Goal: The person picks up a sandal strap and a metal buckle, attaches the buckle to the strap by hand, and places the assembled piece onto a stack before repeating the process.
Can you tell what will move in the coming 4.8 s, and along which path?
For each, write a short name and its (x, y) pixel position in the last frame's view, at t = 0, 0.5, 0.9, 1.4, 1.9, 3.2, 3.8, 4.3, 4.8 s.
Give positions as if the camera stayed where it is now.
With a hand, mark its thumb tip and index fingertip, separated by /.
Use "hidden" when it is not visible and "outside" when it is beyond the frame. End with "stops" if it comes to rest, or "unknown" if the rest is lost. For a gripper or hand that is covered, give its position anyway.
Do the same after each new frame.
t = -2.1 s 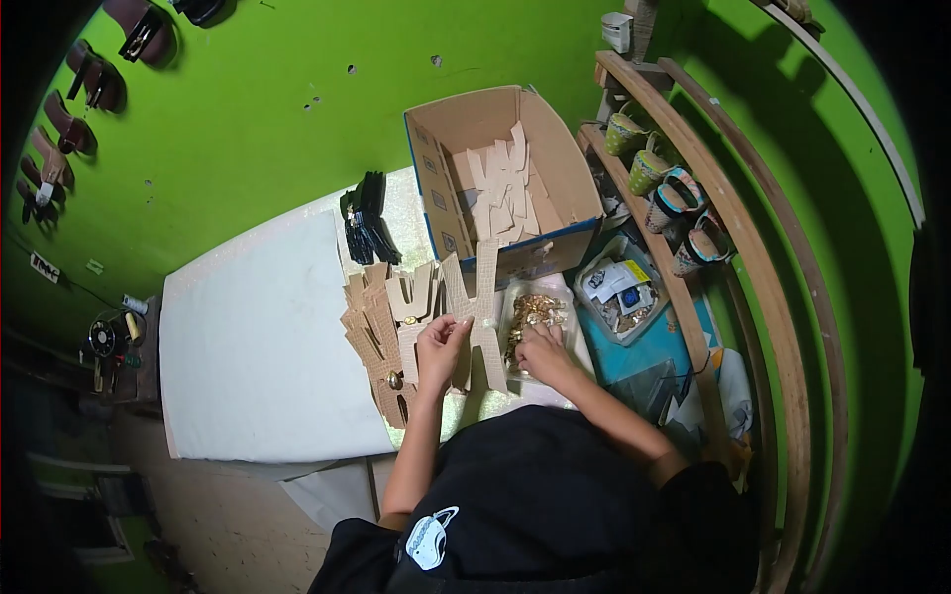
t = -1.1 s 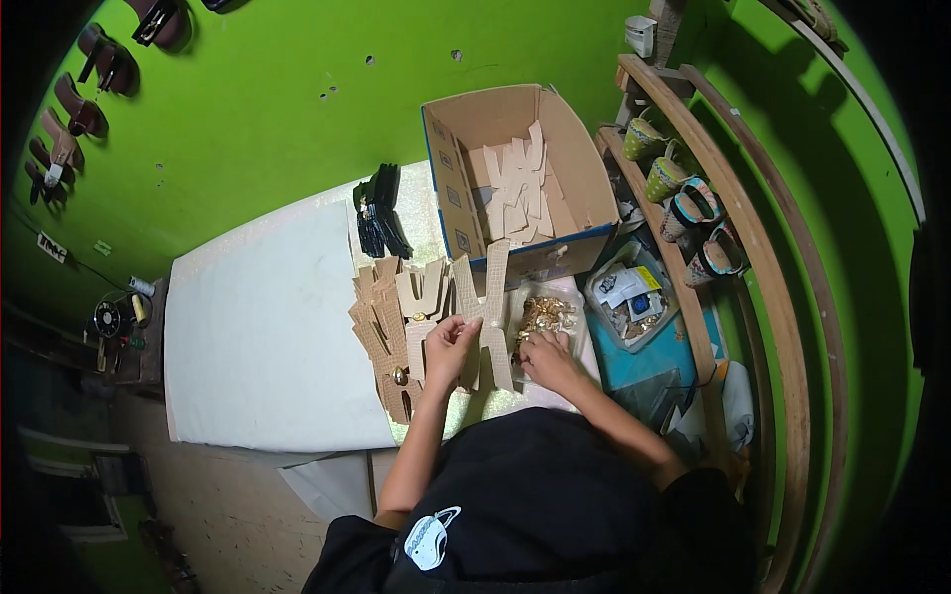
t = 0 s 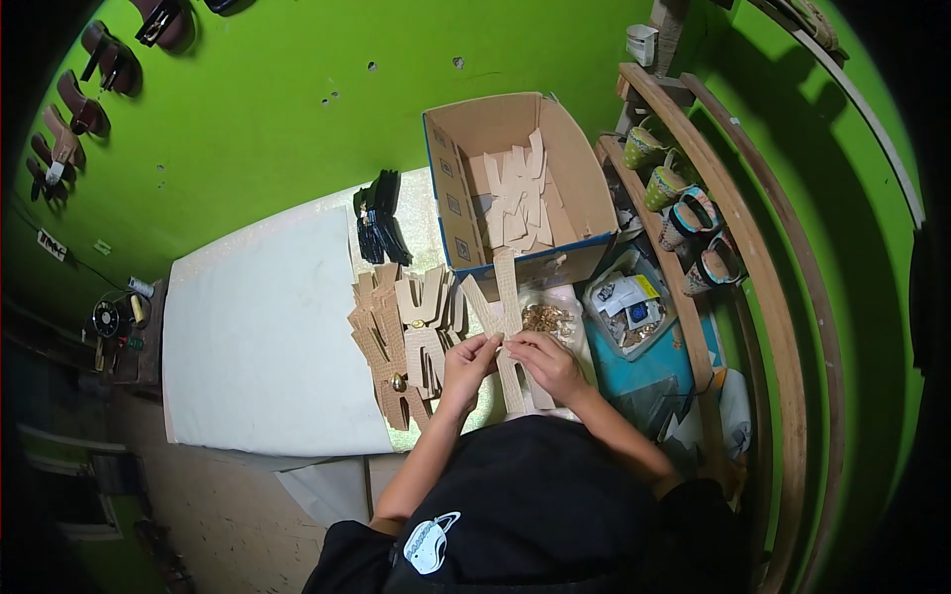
beige textured H-shaped sandal strap: (505, 334) (507, 334) (517, 339) (520, 345) (518, 345) (522, 355) stops
small gold metal buckle: (507, 343) (512, 343) (520, 346) (520, 349) (519, 349) (523, 364) stops
left hand: (498, 337)/(504, 343) (500, 338)/(503, 351) (508, 347)/(516, 348) (510, 351)/(518, 348) (511, 354)/(515, 347) (512, 365)/(520, 366) (508, 370)/(517, 361) (513, 366)/(519, 365) (510, 369)/(514, 370)
right hand: (520, 356)/(513, 345) (522, 354)/(521, 344) (527, 353)/(527, 341) (529, 358)/(528, 346) (530, 353)/(527, 344) (528, 378)/(533, 358) (523, 378)/(531, 362) (529, 375)/(537, 363) (531, 380)/(541, 367)

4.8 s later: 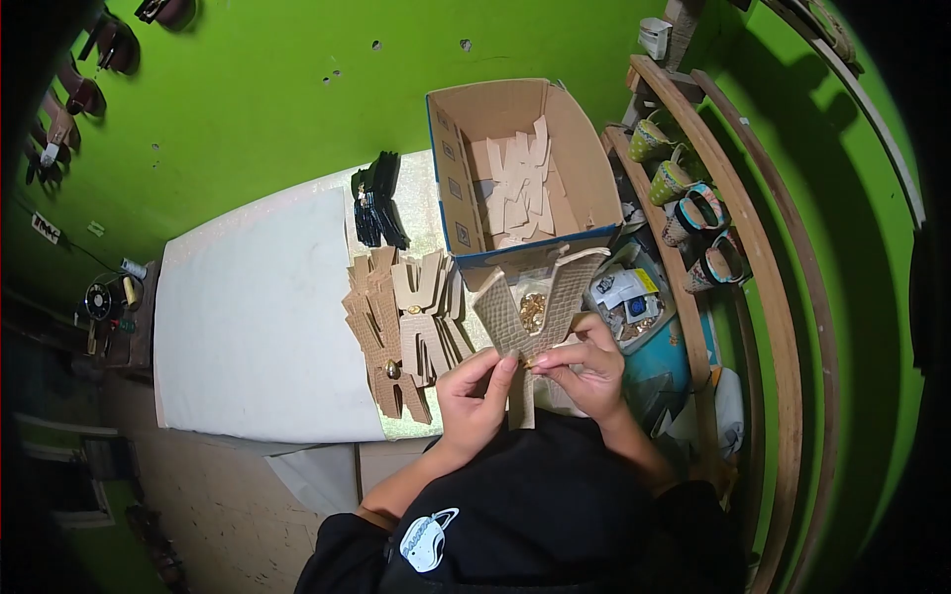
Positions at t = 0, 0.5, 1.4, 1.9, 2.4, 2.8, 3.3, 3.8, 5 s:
beige textured H-shaped sandal strap: (525, 352) (530, 357) (523, 345) (524, 351) (521, 342) (523, 343) (530, 364) (534, 371) (539, 370)
small gold metal buckle: (528, 362) (532, 362) (524, 347) (524, 354) (521, 350) (524, 349) (533, 376) stops
left hand: (512, 362)/(516, 363) (520, 365)/(523, 348) (514, 351)/(513, 351) (513, 354)/(516, 345) (509, 347)/(513, 333) (509, 351)/(511, 336) (516, 370)/(518, 355) (521, 376)/(522, 364) (525, 374)/(526, 359)
right hand: (533, 373)/(544, 361) (541, 369)/(548, 359) (535, 359)/(561, 330) (534, 361)/(561, 341) (534, 353)/(551, 329) (532, 357)/(548, 328) (537, 384)/(538, 376) (534, 391)/(538, 385) (545, 388)/(551, 370)

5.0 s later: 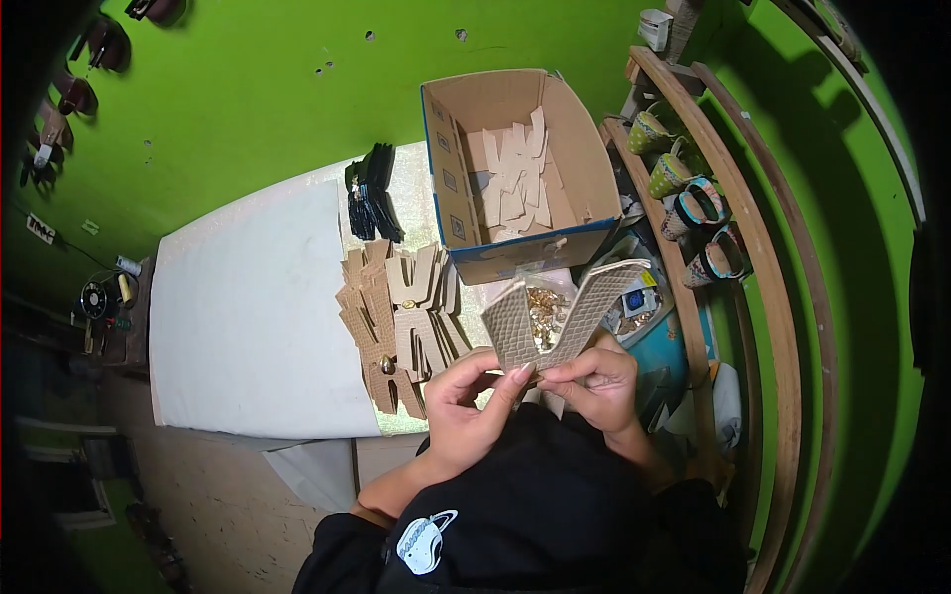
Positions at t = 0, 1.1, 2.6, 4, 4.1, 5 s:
beige textured H-shaped sandal strap: (535, 370) (532, 359) (531, 347) (540, 369) stops
small gold metal buckle: (535, 379) (532, 368) (534, 353) (541, 389) (541, 390) (540, 374)
right hand: (542, 387)/(548, 370) (538, 371)/(543, 360) (528, 368)/(545, 341) (548, 389)/(548, 386) (548, 389)/(548, 386) (551, 382)/(582, 365)

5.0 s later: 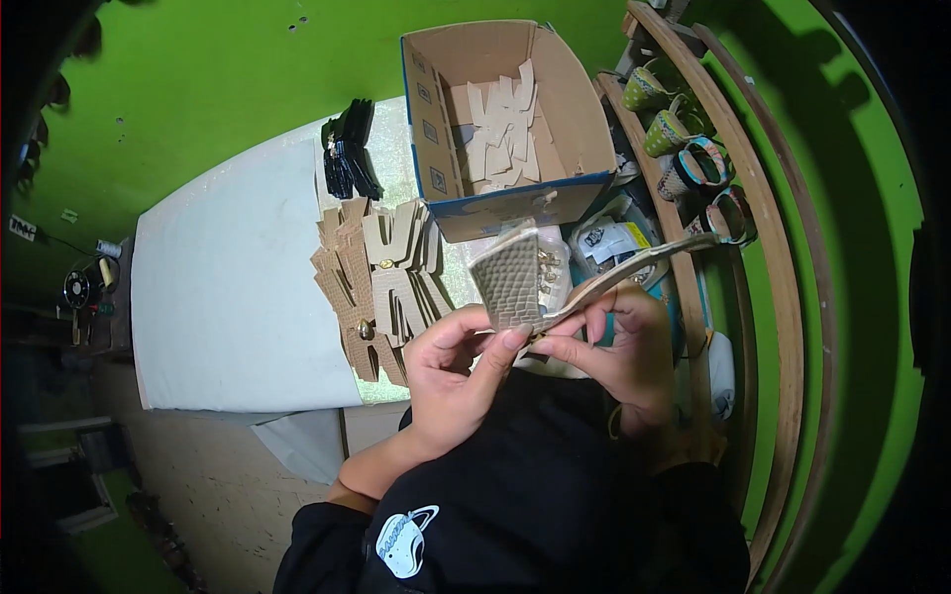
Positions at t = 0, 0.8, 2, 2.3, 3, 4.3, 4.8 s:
beige textured H-shaped sandal strap: (530, 330) (528, 320) (439, 278) (391, 255) (385, 257) stops
small gold metal buckle: (529, 342) (525, 330) (436, 283) (386, 257) (381, 259) hidden hidden
left hand: (518, 336)/(517, 321) (510, 323)/(510, 306) (427, 290)/(420, 275) (378, 261)/(365, 246) (372, 264)/(351, 249) (493, 116)/(492, 105) (506, 119)/(495, 114)
right hand: (541, 351)/(577, 332) (533, 336)/(543, 306) (446, 287)/(444, 274) (390, 257)/(393, 237) (389, 259)/(398, 228) (539, 121)/(538, 124) (525, 123)/(532, 119)

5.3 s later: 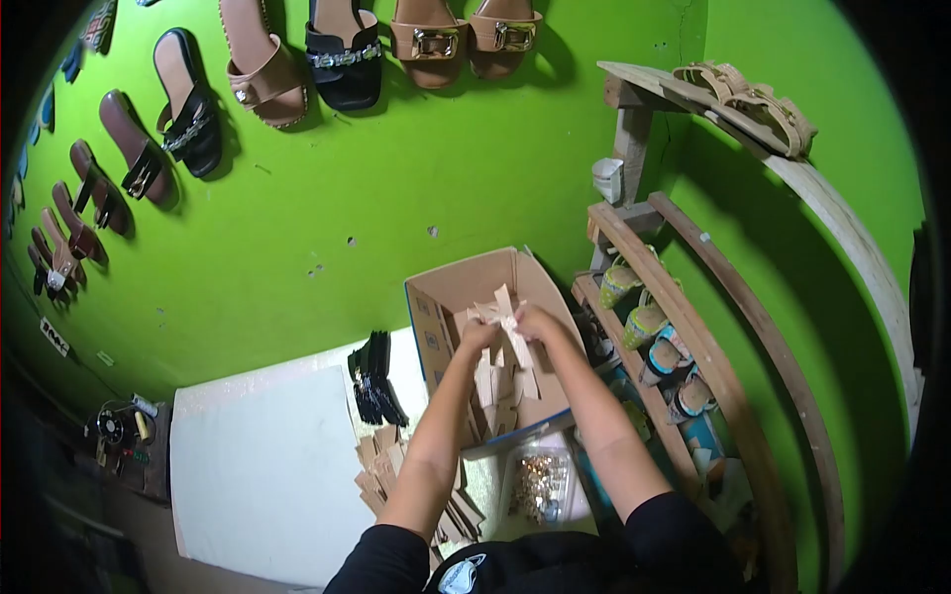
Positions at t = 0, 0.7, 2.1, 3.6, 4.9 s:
beige textured H-shaped sandal strap: (505, 322) (508, 451) (478, 492) (498, 503) (508, 526)
small gold metal buckle: hidden hidden (515, 495) (512, 504) (512, 529)
left hand: (498, 322)/(497, 318) (499, 454)/(499, 447) (474, 496)/(470, 497) (490, 506)/(492, 518) (506, 540)/(512, 524)
right hand: (512, 332)/(515, 328) (532, 475)/(526, 459) (525, 512)/(522, 510) (528, 509)/(515, 498) (525, 531)/(515, 524)

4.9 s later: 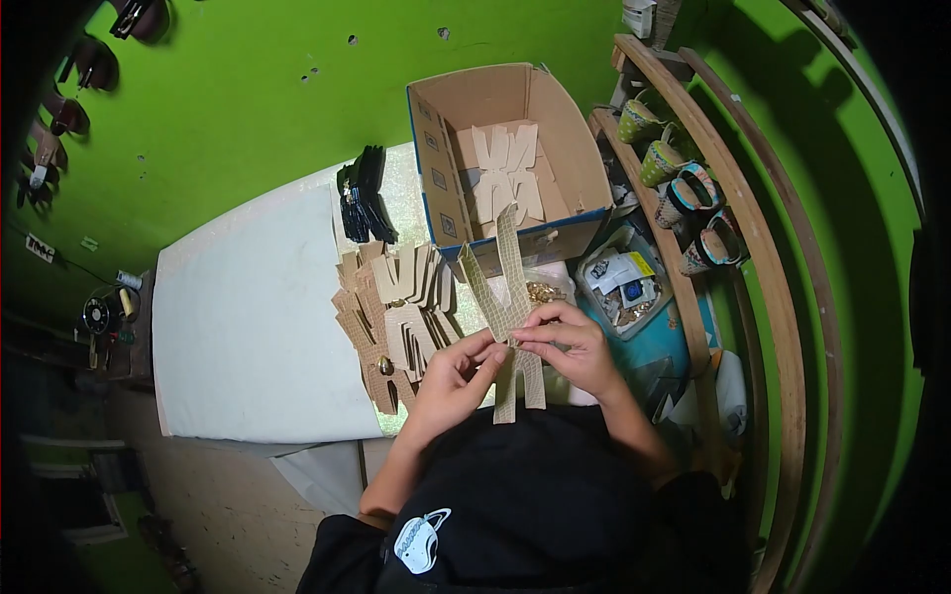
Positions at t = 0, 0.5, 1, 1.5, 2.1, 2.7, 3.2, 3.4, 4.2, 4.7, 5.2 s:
beige textured H-shaped sandal strap: (508, 336) (519, 349) (521, 357) (523, 342) (515, 344) (510, 340) (505, 333) (504, 332) (501, 331) (504, 328) (489, 319)
small gold metal buckle: (513, 342) (523, 351) (525, 357) (526, 348) (515, 347) (510, 343) (508, 337) (508, 336) (502, 335) (496, 328) (489, 321)
left hand: (505, 354)/(513, 335) (508, 369)/(515, 347) (510, 368)/(516, 357) (514, 353)/(520, 352) (509, 356)/(512, 346) (505, 344)/(507, 338) (499, 334)/(503, 343) (501, 336)/(504, 344) (498, 334)/(498, 339) (497, 335)/(497, 333) (483, 325)/(484, 325)
right hand: (528, 348)/(518, 333) (536, 354)/(534, 340) (540, 360)/(535, 347) (539, 345)/(558, 307) (530, 352)/(539, 334) (518, 347)/(532, 337) (516, 342)/(540, 321) (515, 344)/(537, 324) (510, 337)/(530, 323) (512, 330)/(534, 323) (500, 321)/(516, 302)

